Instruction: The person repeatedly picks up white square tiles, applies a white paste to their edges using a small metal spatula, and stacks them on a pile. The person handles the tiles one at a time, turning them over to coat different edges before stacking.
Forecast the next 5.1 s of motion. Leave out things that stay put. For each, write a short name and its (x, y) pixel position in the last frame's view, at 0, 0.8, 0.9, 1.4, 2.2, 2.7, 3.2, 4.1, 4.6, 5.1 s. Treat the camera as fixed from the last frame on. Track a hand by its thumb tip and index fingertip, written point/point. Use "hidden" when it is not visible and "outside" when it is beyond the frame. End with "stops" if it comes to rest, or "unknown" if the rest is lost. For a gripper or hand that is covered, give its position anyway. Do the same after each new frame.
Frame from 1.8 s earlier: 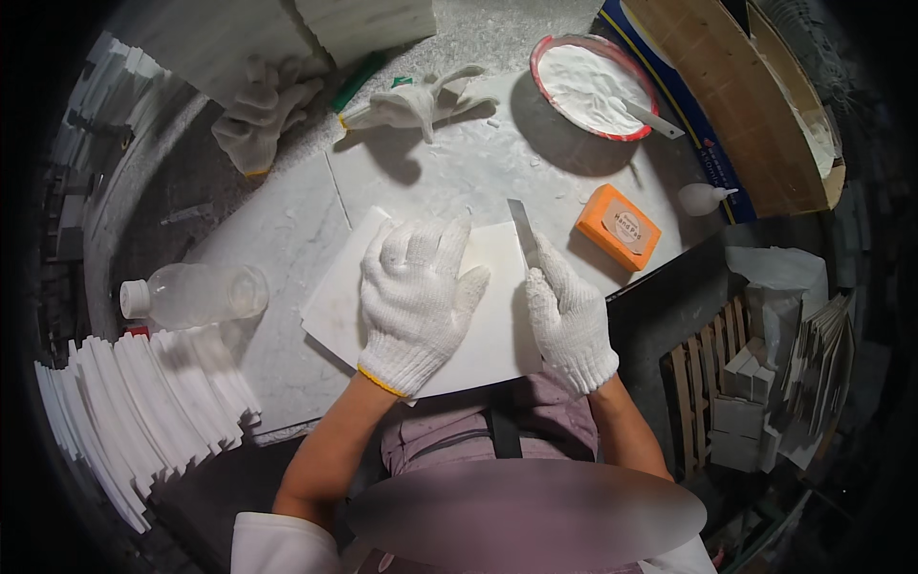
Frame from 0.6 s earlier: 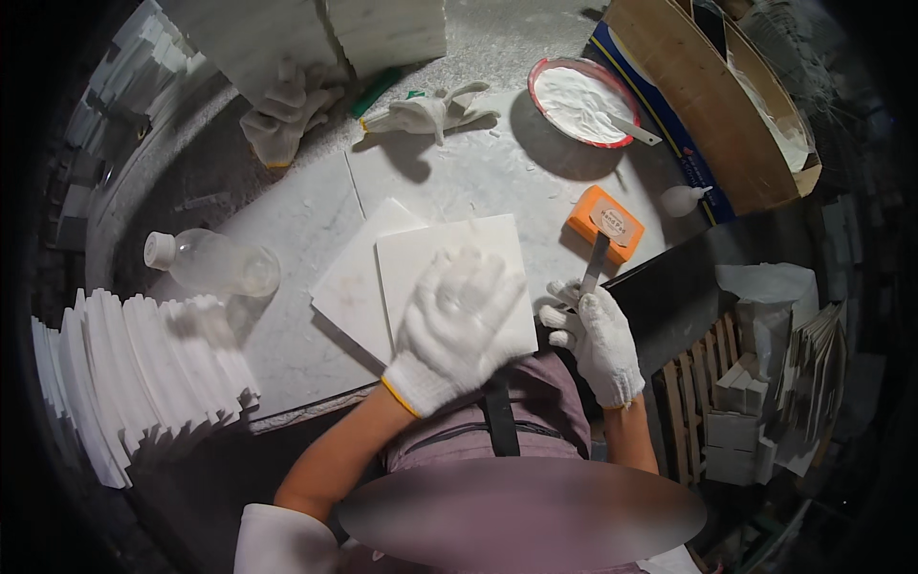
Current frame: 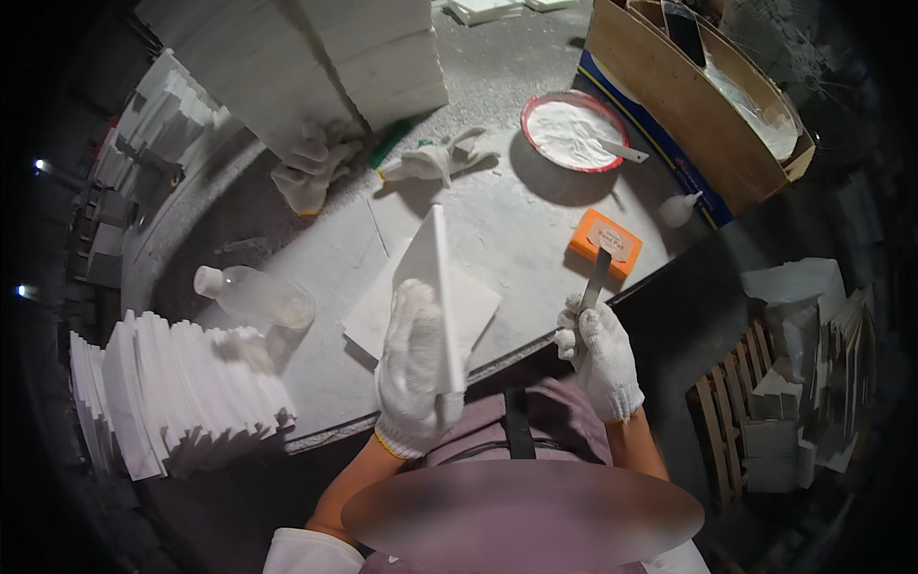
white square tile: (430, 298) (391, 304) (403, 303) (429, 312) (419, 323) (432, 333) (426, 331) (413, 329) (412, 325) (409, 274)
flat metal spatula blade: (595, 281) (587, 263) (589, 250) (519, 222) (397, 312) (389, 321) (437, 331) (460, 333) (441, 306) (531, 190)
left hand: (459, 359)/(437, 306) (377, 363)/(355, 325) (374, 357)/(353, 317) (378, 357)/(372, 309) (355, 337)/(350, 302) (301, 330)/(338, 311) (345, 343)/(354, 310) (354, 366)/(354, 311) (344, 344)/(350, 306) (353, 252)/(363, 253)
right hand: (586, 310)/(566, 302) (578, 293)/(563, 278) (586, 282)/(572, 263) (551, 238)/(523, 214) (447, 278)/(398, 276) (447, 277)/(397, 287) (478, 291)/(436, 290) (520, 287)/(456, 290) (521, 274)/(457, 258) (573, 212)/(541, 175)

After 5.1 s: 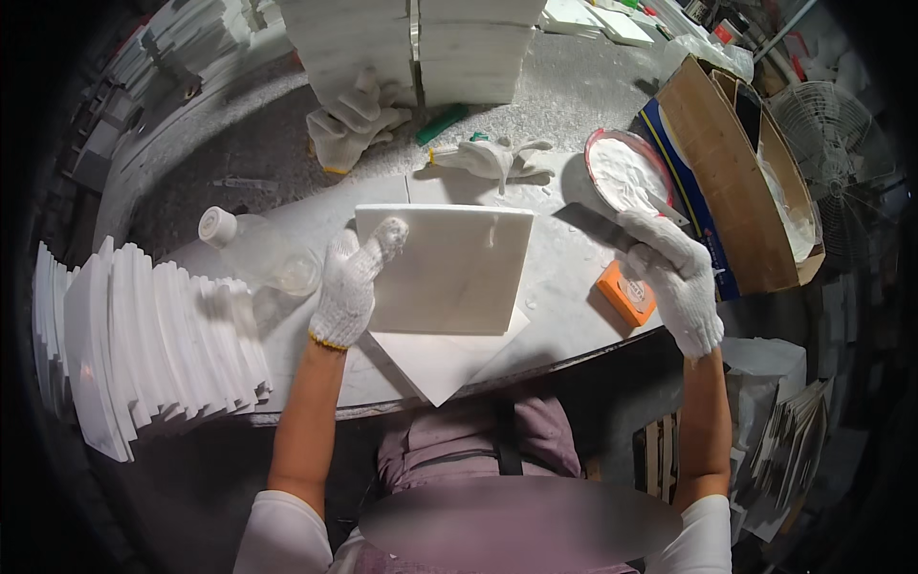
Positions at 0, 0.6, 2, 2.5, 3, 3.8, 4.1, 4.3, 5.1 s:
white square tile: (443, 270) (453, 270) (442, 350) (449, 370) (474, 381) (463, 341) stops
flat metal spatula blade: (600, 228) (517, 240) (519, 301) (537, 343) (598, 358) (579, 355) (577, 350) (557, 350) (632, 212)
left hand: (396, 232)/(402, 234) (399, 240)/(411, 213) (379, 378)/(374, 354) (393, 395)/(400, 380) (447, 433)/(461, 425) (521, 434)/(530, 377) (541, 366)/(547, 321) (510, 346)/(511, 304) (548, 406)/(556, 382)
right hand: (631, 262)/(614, 219) (556, 220)/(520, 208) (540, 350)/(522, 318) (555, 388)/(530, 352) (594, 396)/(585, 365) (566, 375)/(549, 359) (558, 371)/(545, 361) (556, 361)/(539, 352) (628, 229)/(638, 207)

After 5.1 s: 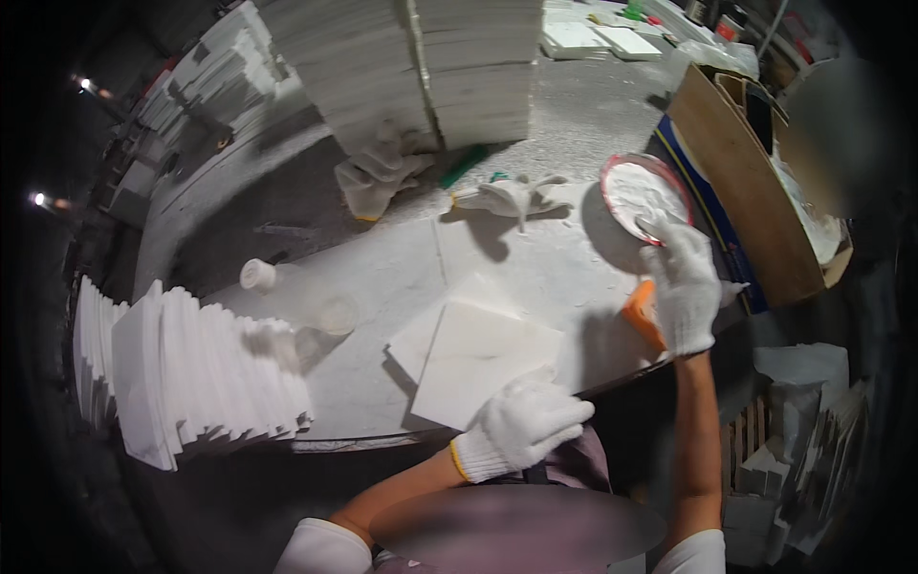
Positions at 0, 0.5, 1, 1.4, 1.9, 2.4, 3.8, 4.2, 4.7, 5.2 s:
white work glove with yellow cuff: (511, 198) (511, 197) (632, 306) (697, 404) (671, 454) (665, 438) (603, 400) (591, 394) (589, 398) (586, 403)
clear plastic bottle with white cap: (301, 297) (301, 297) (298, 303) (392, 304) (485, 333) (496, 334) (310, 302) stops
left hand: (574, 432)/(582, 409) (457, 391)/(433, 372) (329, 300)/(261, 291) (408, 327)/(360, 277) (458, 333)/(481, 300) (470, 323)/(506, 296) (438, 354)/(418, 317) (518, 325)/(518, 306) stops
right hand: (646, 252)/(653, 228) (523, 231)/(541, 218) (656, 329)/(668, 303) (721, 435)/(738, 395) (715, 446)/(719, 420) (713, 438)/(712, 414) (593, 354)/(592, 341) (560, 334)/(571, 330) (565, 339)/(574, 342) (563, 337)/(574, 343)

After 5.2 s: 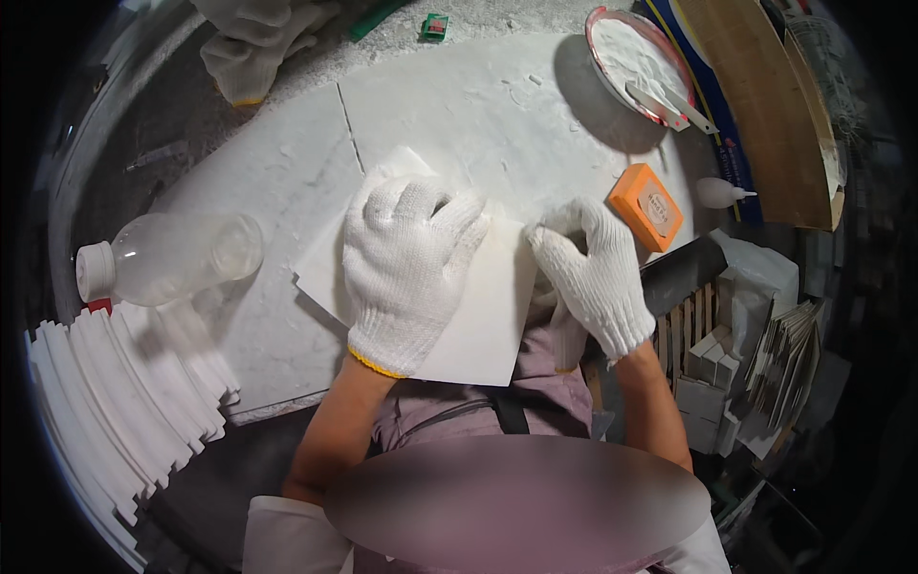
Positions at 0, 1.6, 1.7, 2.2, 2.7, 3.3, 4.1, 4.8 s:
white square tile: (449, 298) (449, 298) (449, 298) (449, 298) (449, 297) (442, 319) (431, 348) (460, 406)
white work glove with yellow cuff: (559, 313) (436, 34) (442, 4) stops
left hand: (477, 227)/(473, 200) (526, 366)/(538, 335) (530, 363)/(541, 332) (412, 348)/(394, 320) (388, 348)/(343, 291) (387, 366)/(354, 303) (383, 384)/(380, 369) (427, 445)/(419, 402)
right hand: (536, 236)/(548, 242) outside (477, 140)/(500, 58) (574, 317)/(587, 270) (525, 310)/(511, 274) (506, 359)/(498, 301) (502, 383)/(493, 322) (556, 378)/(523, 279)

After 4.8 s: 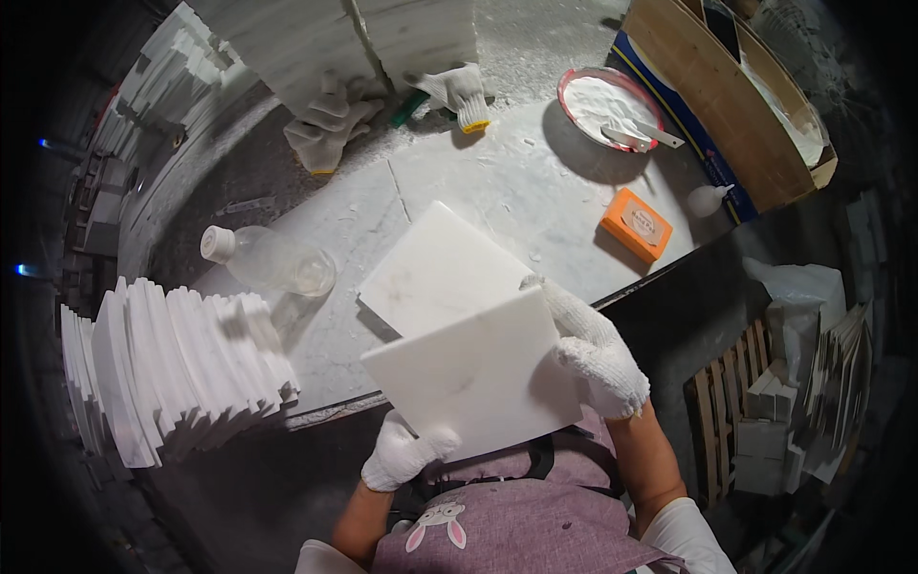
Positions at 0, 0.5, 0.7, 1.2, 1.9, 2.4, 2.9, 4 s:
white square tile: (473, 376) (483, 387) (482, 388) (540, 340) (584, 318) (625, 232) (622, 225) (579, 294)
left hand: (454, 435)/(451, 400) (463, 435)/(459, 383) (461, 434)/(459, 384) (496, 410)/(496, 394) (528, 378)/(526, 371) (559, 254)/(542, 176) (587, 254)/(576, 195) (471, 278)/(479, 259)
right hand: (548, 348)/(528, 286) (530, 380)/(529, 298) (525, 381)/(531, 294) (641, 281)/(644, 232) (626, 339)/(613, 311) (626, 288)/(624, 250) (613, 286)/(613, 246) (616, 297)/(594, 261)

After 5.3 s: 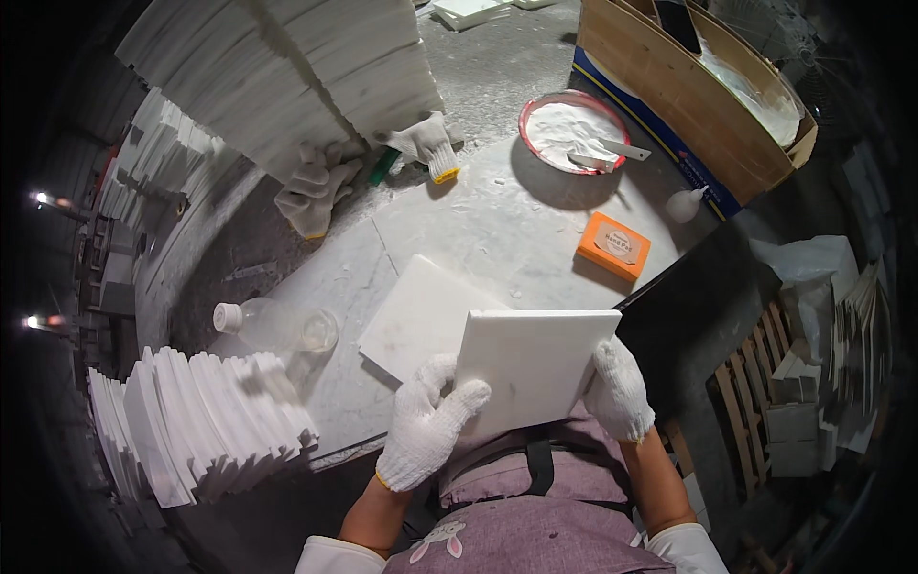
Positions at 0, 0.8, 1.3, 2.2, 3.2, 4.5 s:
white square tile: (528, 369) (542, 337) (524, 238) (515, 213) stops
flat metal spatula blade: (591, 162) (591, 162) (591, 162) (585, 167) (577, 150) (562, 131)
left hand: (481, 391)/(477, 366) (506, 331)/(512, 310) (498, 220)/(500, 209) (487, 200)/(484, 198) (491, 200)/(487, 194) (490, 198)/(487, 188)
right hand: (600, 344)/(572, 329) (603, 339)/(582, 321) (612, 185)/(631, 154) (601, 173)/(600, 165) (611, 162)/(607, 150) (597, 148)/(594, 131)

